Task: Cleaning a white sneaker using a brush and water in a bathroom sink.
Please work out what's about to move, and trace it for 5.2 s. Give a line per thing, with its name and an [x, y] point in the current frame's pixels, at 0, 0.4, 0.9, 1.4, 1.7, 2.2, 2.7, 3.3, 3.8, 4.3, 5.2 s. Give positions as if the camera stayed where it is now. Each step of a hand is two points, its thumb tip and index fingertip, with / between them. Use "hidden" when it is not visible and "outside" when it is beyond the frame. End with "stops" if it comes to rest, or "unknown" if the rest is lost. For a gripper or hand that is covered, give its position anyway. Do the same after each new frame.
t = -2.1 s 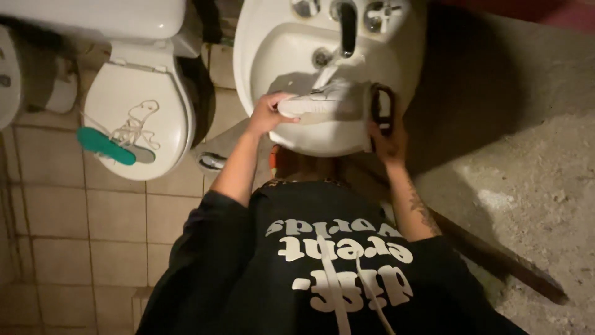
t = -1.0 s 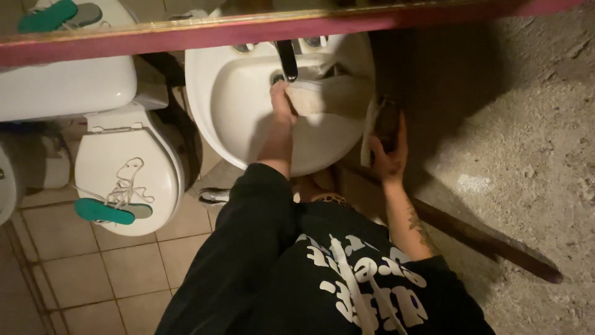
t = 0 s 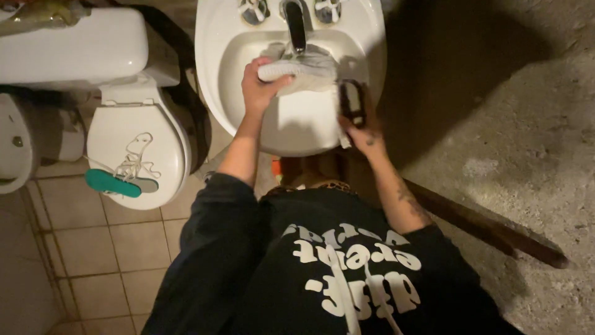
white sneaker: [299, 73] [298, 83] [294, 81] [292, 83] [296, 81] [297, 83] [295, 81] [297, 85] [296, 79] [296, 81] [284, 89]
brown scrub brush: [351, 108] [296, 106] [271, 98] [291, 111] [293, 104] [301, 112] [291, 93] [300, 106] [271, 101] [293, 115] [317, 106]
left hand: [291, 81]/[271, 62] [286, 128]/[281, 100] [288, 126]/[277, 112] [288, 125]/[273, 114] [291, 124]/[278, 109] [291, 126]/[280, 107] [293, 124]/[283, 106] [293, 129]/[278, 123] [285, 125]/[279, 125] [297, 126]/[282, 121] [296, 117]/[283, 101]
right hand: [342, 121]/[353, 127] [299, 126]/[295, 88] [275, 113]/[264, 83] [290, 129]/[295, 101] [299, 122]/[288, 86] [304, 133]/[298, 96] [293, 112]/[285, 78] [304, 123]/[311, 102] [274, 116]/[263, 87] [295, 132]/[288, 103] [317, 126]/[324, 87]

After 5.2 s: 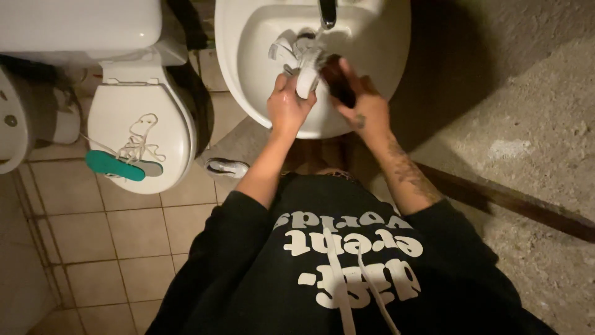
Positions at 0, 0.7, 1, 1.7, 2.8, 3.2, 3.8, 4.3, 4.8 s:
white sneaker: [302, 63] [308, 64] [307, 62] [309, 60] [293, 74] [309, 91] [301, 82] [302, 83] [291, 88]
brown scrub brush: [337, 82] [344, 74] [345, 83] [344, 69] [336, 81] [347, 79] [312, 59] [320, 78] [292, 66]
left hand: [313, 94]/[300, 76] [328, 93]/[315, 66] [325, 88]/[316, 72] [328, 88]/[318, 72] [298, 97]/[305, 54] [290, 92]/[297, 62] [303, 95]/[295, 91] [303, 94]/[294, 83] [295, 97]/[281, 86]
right hand: [335, 104]/[345, 61] [337, 100]/[354, 51] [345, 106]/[352, 64] [337, 92]/[351, 50] [333, 90]/[352, 52] [342, 87]/[365, 55] [304, 76]/[323, 37] [318, 100]/[327, 57] [292, 88]/[297, 43]

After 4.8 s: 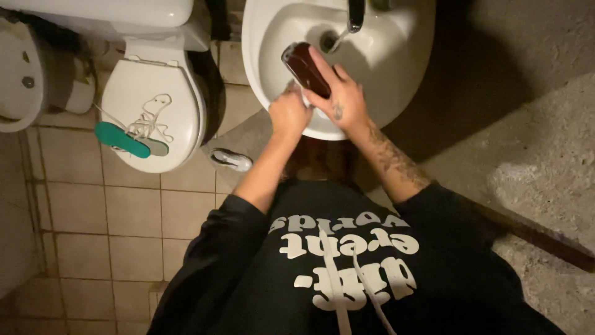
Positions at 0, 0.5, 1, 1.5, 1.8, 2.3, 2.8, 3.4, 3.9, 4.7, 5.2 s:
white sneaker: [302, 91] [297, 83] [302, 82] [376, 54] [381, 62] [337, 56] [313, 60] [311, 84] stops
brown scrub brush: [307, 71] [316, 90] [354, 89] [448, 112] [457, 109] [443, 114] [409, 103] [385, 101] [343, 69] [334, 67] [327, 70]
left hand: [305, 100]/[292, 88] [290, 105]/[280, 89] [286, 94]/[269, 84] [326, 50]/[333, 54] [332, 27]/[339, 36] [287, 21]/[296, 24] [281, 41]/[279, 49] [284, 102]/[286, 72] [285, 100]/[294, 77] [290, 96]/[297, 73] [293, 95]/[291, 82]
right hand: [304, 93]/[314, 49] [310, 115]/[317, 72] [347, 104]/[365, 70] [437, 119]/[481, 97] [445, 117]/[491, 95] [428, 119]/[470, 103] [395, 108]/[433, 87] [373, 102]/[402, 80] [339, 85]/[347, 53] [333, 85]/[335, 49] [325, 94]/[325, 57]

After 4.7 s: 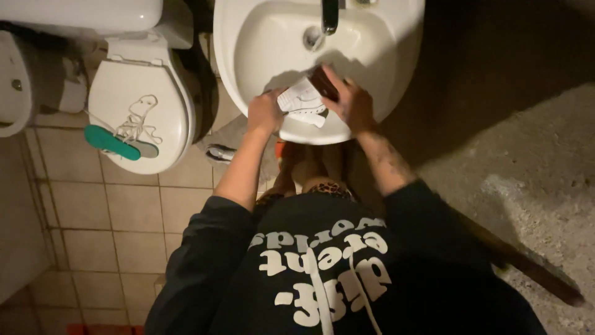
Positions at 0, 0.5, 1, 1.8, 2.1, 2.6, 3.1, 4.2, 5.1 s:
brown scrub brush: [324, 84] [317, 88] [319, 94] [330, 84] [299, 80] [301, 82] [324, 65] [338, 73] [346, 85]
left hand: [281, 112]/[287, 89] [284, 110]/[282, 95] [286, 110]/[281, 91] [283, 112]/[282, 90] [290, 116]/[288, 95] [285, 111]/[285, 95] [284, 115]/[286, 94] [281, 117]/[280, 98] [270, 117]/[271, 101]
right hand: [324, 102]/[324, 66] [315, 111]/[313, 75] [312, 112]/[321, 78] [329, 104]/[331, 67] [298, 102]/[299, 63] [303, 100]/[301, 64] [320, 81]/[328, 47] [333, 89]/[341, 56] [335, 99]/[352, 67]

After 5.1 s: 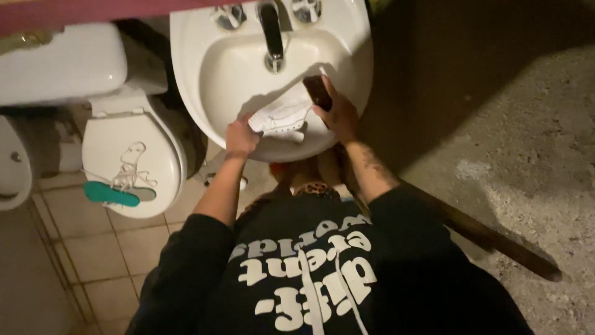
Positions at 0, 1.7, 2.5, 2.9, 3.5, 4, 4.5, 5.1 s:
white sneaker: [284, 110] [219, 101] [280, 89] [275, 86] [259, 85] [260, 93] [295, 65] [336, 46]
brown scrub brush: [318, 92] [271, 66] outside outside outside stops
left hand: [255, 134]/[254, 119] [196, 135]/[187, 110] [259, 123]/[248, 101] [259, 118]/[251, 97] [232, 117]/[231, 88] [232, 123]/[233, 99] [269, 89]/[263, 66] [279, 43]/[286, 33]
right hand: [312, 107]/[323, 75] [280, 80]/[292, 68] outside outside [272, 51]/[282, 60] [288, 47]/[284, 62] [310, 42]/[320, 23] [352, 45]/[386, 22]

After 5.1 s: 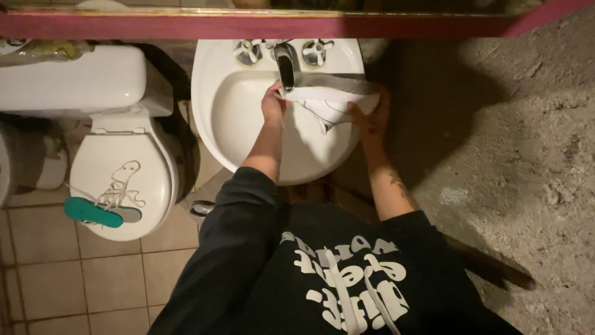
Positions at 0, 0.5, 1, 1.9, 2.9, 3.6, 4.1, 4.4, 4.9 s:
white sneaker: [327, 99] [295, 97] [267, 106] [272, 103] [261, 107] [274, 107] [270, 101] [277, 98] [263, 104]
left hand: [274, 90]/[281, 83] [252, 65]/[246, 73] [233, 90]/[222, 105] [258, 125]/[255, 79] [284, 118]/[295, 88] [299, 109]/[302, 79] [264, 110]/[253, 80] [266, 108]/[263, 73] [261, 110]/[253, 79]
right hand: [345, 100]/[373, 85] [326, 102]/[328, 92] [293, 91]/[295, 87] [292, 89]/[282, 92] [286, 99]/[281, 97] [304, 82]/[288, 85] [287, 91]/[284, 87] [299, 93]/[291, 92] [270, 91]/[268, 90]

